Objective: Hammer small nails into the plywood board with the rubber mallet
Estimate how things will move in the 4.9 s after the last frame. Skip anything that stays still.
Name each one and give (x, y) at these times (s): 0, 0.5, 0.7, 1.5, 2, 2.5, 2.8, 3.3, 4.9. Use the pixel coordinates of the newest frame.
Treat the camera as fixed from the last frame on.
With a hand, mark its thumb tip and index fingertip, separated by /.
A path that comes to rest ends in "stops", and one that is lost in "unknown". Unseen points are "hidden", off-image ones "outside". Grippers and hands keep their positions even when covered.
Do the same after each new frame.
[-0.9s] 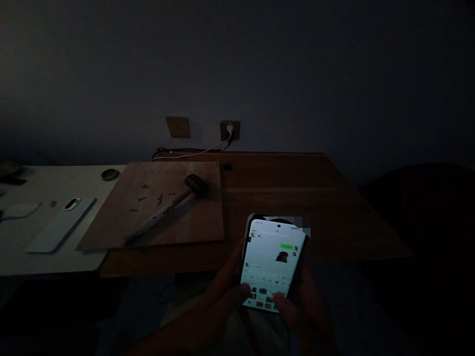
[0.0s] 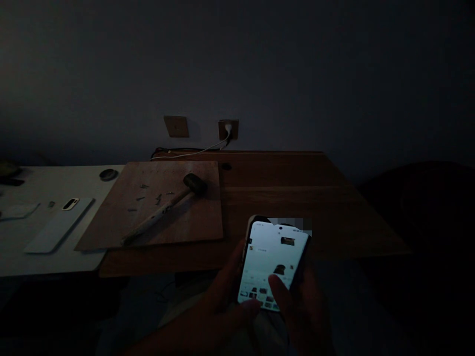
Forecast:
left hand: (258, 310)/(249, 238) (255, 306)/(245, 236) (252, 301)/(245, 237) (250, 291)/(248, 236) (254, 302)/(250, 237) (251, 309)/(242, 238) (250, 316)/(246, 240) (243, 306)/(245, 242) (259, 328)/(251, 248)
right hand: (269, 273)/(283, 247) (270, 284)/(283, 247) (266, 290)/(284, 250) (271, 290)/(281, 246) (266, 283)/(285, 249) (269, 295)/(277, 251) (272, 301)/(276, 254) (277, 283)/(276, 252) (274, 340)/(284, 289)

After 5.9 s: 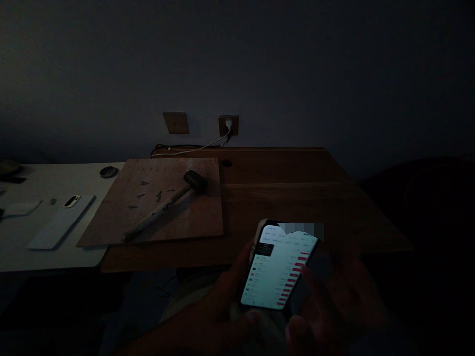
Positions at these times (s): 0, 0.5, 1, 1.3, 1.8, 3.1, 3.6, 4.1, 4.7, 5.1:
right hand: (279, 307)/(290, 272) (277, 274)/(318, 237) (271, 279)/(308, 239) (271, 274)/(311, 240) (276, 269)/(312, 242) (270, 274)/(290, 268) (270, 277)/(289, 254) (273, 281)/(286, 267) (269, 273)/(287, 259) (266, 278)/(293, 255)

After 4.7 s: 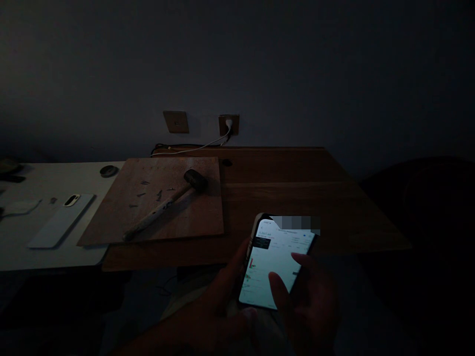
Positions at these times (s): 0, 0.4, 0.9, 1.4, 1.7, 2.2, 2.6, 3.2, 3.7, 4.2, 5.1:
left hand: (258, 322)/(252, 239) (255, 322)/(249, 242) (261, 316)/(249, 237) (260, 311)/(250, 236) (259, 316)/(248, 237) (260, 321)/(250, 239) (263, 321)/(252, 238) (258, 322)/(248, 240) (259, 321)/(250, 241) (259, 320)/(250, 240) (258, 325)/(246, 241)
right hand: (268, 272)/(286, 258) (266, 276)/(292, 254) (277, 275)/(306, 251) (280, 272)/(319, 242) (285, 269)/(325, 244) unknown

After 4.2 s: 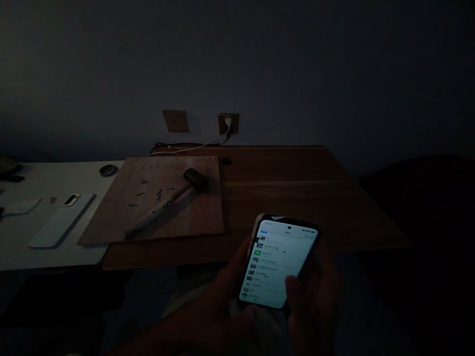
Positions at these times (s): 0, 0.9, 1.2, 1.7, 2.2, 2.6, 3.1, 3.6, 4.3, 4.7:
right hand: (283, 273)/(308, 240) (290, 270)/(306, 242) (291, 271)/(307, 242) (291, 271)/(309, 242) (279, 272)/(305, 238) (282, 273)/(306, 241) (290, 272)/(311, 245) (297, 272)/(311, 251) (279, 285)/(287, 263) (284, 283)/(291, 257)

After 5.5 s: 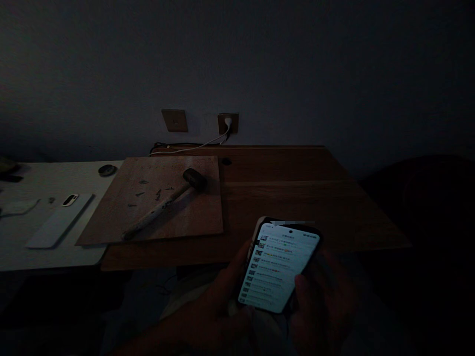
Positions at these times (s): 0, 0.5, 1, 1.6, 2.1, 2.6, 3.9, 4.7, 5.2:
left hand: (255, 318)/(251, 243) (256, 319)/(251, 242) (255, 315)/(250, 242) (258, 311)/(253, 243) (256, 308)/(253, 242) (262, 306)/(258, 240) (261, 308)/(258, 241) (258, 325)/(254, 243) (254, 323)/(250, 243)
right hand: (292, 270)/(308, 252) (292, 273)/(314, 247) (296, 272)/(312, 244) (295, 273)/(314, 243) (293, 274)/(310, 252) (290, 274)/(312, 253) (281, 265)/(309, 247) (291, 273)/(317, 245) (299, 274)/(322, 245)

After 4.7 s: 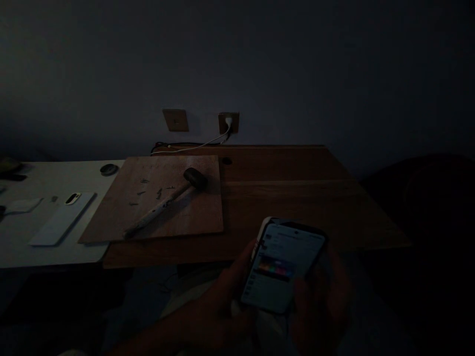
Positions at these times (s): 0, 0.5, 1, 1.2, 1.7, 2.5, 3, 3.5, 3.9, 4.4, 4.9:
left hand: (258, 323)/(254, 242) (254, 321)/(250, 242) (255, 312)/(252, 242) (261, 303)/(258, 239) (260, 292)/(260, 237) (259, 319)/(253, 241) (262, 318)/(255, 240) (260, 323)/(253, 243) (262, 322)/(254, 241) (261, 330)/(253, 243) (267, 343)/(259, 247)
right hand: (291, 272)/(317, 244) (299, 273)/(322, 244) (293, 269)/(313, 236) (287, 263)/(323, 240) (279, 267)/(320, 237) (279, 280)/(297, 258) (278, 279)/(290, 258) (282, 280)/(294, 259) (285, 273)/(296, 262) (291, 276)/(313, 247) (296, 276)/(335, 247)

